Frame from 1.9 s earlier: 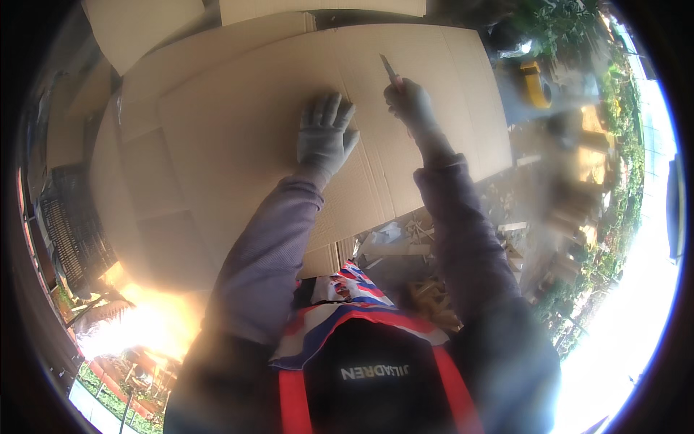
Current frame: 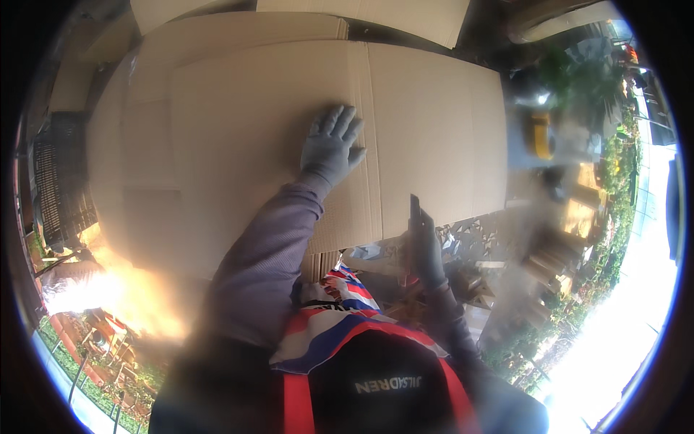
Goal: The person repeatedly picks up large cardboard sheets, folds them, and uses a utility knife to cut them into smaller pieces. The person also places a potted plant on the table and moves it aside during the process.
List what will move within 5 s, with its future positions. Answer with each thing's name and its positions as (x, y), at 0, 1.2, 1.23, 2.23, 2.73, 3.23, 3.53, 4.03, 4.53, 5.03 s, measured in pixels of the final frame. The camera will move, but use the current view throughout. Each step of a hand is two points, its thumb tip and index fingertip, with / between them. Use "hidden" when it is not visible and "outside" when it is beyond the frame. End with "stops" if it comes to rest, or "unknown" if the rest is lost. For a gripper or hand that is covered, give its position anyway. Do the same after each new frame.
red utility knife: (413, 226) (378, 62) (377, 62) (372, 63) (395, 249) (417, 239) (445, 269) (442, 238) (429, 219) (505, 135)
creased square cardboard panel: hidden hidden hidden hidden (441, 147) (450, 147) (458, 161) (292, 150) (306, 147) outside
right hand: (406, 227)/(414, 198) (372, 68)/(380, 49) (372, 67)/(380, 49) (376, 74)/(375, 59) (391, 260)/(393, 236) (430, 219)/(424, 228) (424, 254)/(422, 262) (418, 237)/(422, 230) (405, 220)/(406, 215) (494, 130)/(494, 123)

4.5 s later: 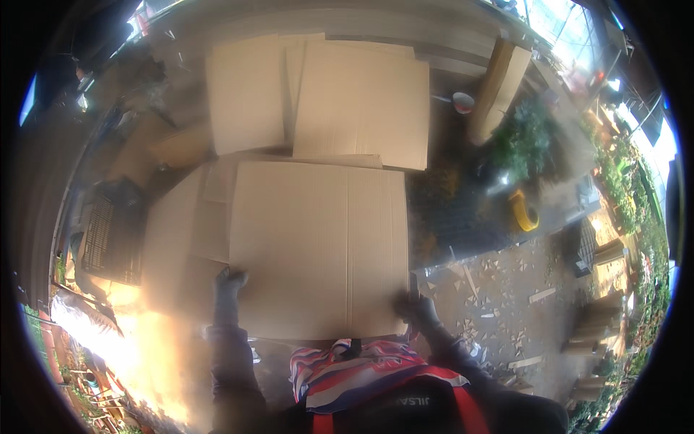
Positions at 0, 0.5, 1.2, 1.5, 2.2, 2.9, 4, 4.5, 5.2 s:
red utility knife: (414, 295) (480, 222) hidden hidden (492, 202) stops
creased square cardboard panel: (319, 247) (308, 112) (360, 108) (358, 108) (363, 71) (382, 72) (384, 78) (414, 133) (398, 210)
stack of cut cardboard sheets: (363, 106) (363, 106) (356, 119) (353, 126) (356, 84) (381, 79) (409, 121) stops
left hand: (246, 273)/(242, 265) (252, 213)/(254, 209) (292, 143)/(290, 140) (296, 128)/(291, 125) (323, 97)/(307, 85) (344, 107)/(325, 100) (379, 183)/(372, 178) (407, 202)/(407, 200) (346, 230)/(331, 216)
right hand: (399, 303)/(400, 301) (471, 223)/(471, 218) (422, 137)/(426, 134) (411, 121)/(409, 120) (428, 98)/(427, 94) (434, 97)/(442, 90) (433, 94)/(434, 92) (453, 185)/(447, 182) (506, 168)/(503, 165)

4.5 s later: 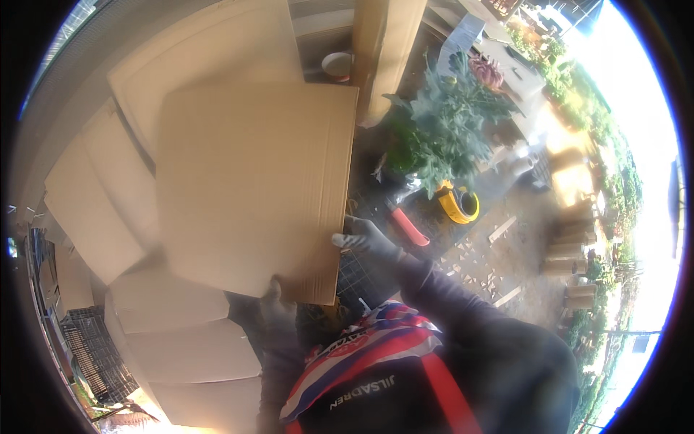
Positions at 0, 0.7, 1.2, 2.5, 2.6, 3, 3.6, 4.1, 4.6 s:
creased square cardboard panel: (258, 187) (291, 260) (325, 244) (325, 244) (325, 244) (325, 245) (331, 246) (331, 255) (333, 252)
leafy potted plant: (442, 130) (443, 127) (383, 140) (343, 272) (357, 276) (376, 273) (443, 293) (410, 290) (425, 277)
left hand: (285, 283)/(286, 274) (242, 322)/(223, 311) (400, 169)/(374, 158) (390, 277)/(383, 269) (402, 297)/(391, 277) (392, 272)/(388, 262) (397, 273)/(396, 276) (395, 280)/(394, 281) (395, 263)/(391, 253)
right hand: (336, 239)/(329, 231) (420, 152)/(415, 147) (408, 164)/(401, 146) (413, 241)/(394, 224) (412, 234)/(393, 222) (421, 254)/(387, 216) (428, 258)/(410, 238) (429, 248)/(399, 220) (431, 227)/(404, 217)

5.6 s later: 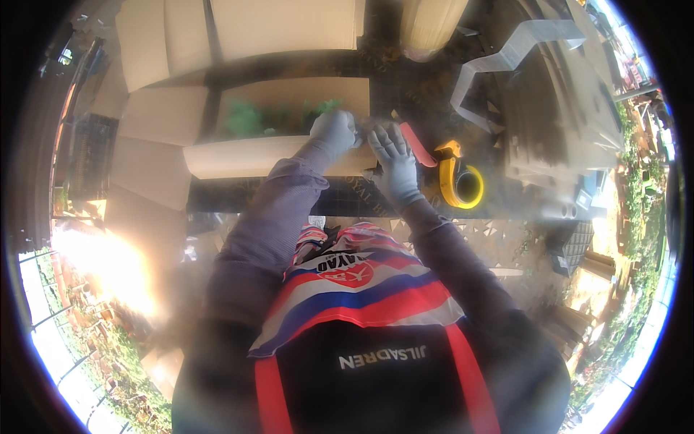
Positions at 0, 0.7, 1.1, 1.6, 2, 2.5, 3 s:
creased square cardboard panel: (287, 130) (289, 124) (291, 119) (288, 120) (286, 123) (292, 134) (285, 147)
leafy potted plant: (298, 119) (313, 109) (323, 109) (318, 111) (313, 113) (304, 140) (313, 136)
yellow tape dispenser: (459, 177) (459, 175) (456, 174) (467, 164) (472, 158) (466, 172) (466, 172)
left hand: (360, 137)/(354, 128) (355, 155)/(365, 118) (350, 155)/(356, 116) (346, 158)/(355, 119) (356, 166)/(365, 128) (362, 209)/(363, 190) (346, 167)/(347, 157)
right hand: (368, 171)/(372, 132) (438, 198)/(457, 174) (444, 197)/(451, 168) (460, 184)/(473, 158) (455, 172)/(457, 155) (378, 137)/(374, 115) (373, 171)/(378, 117)

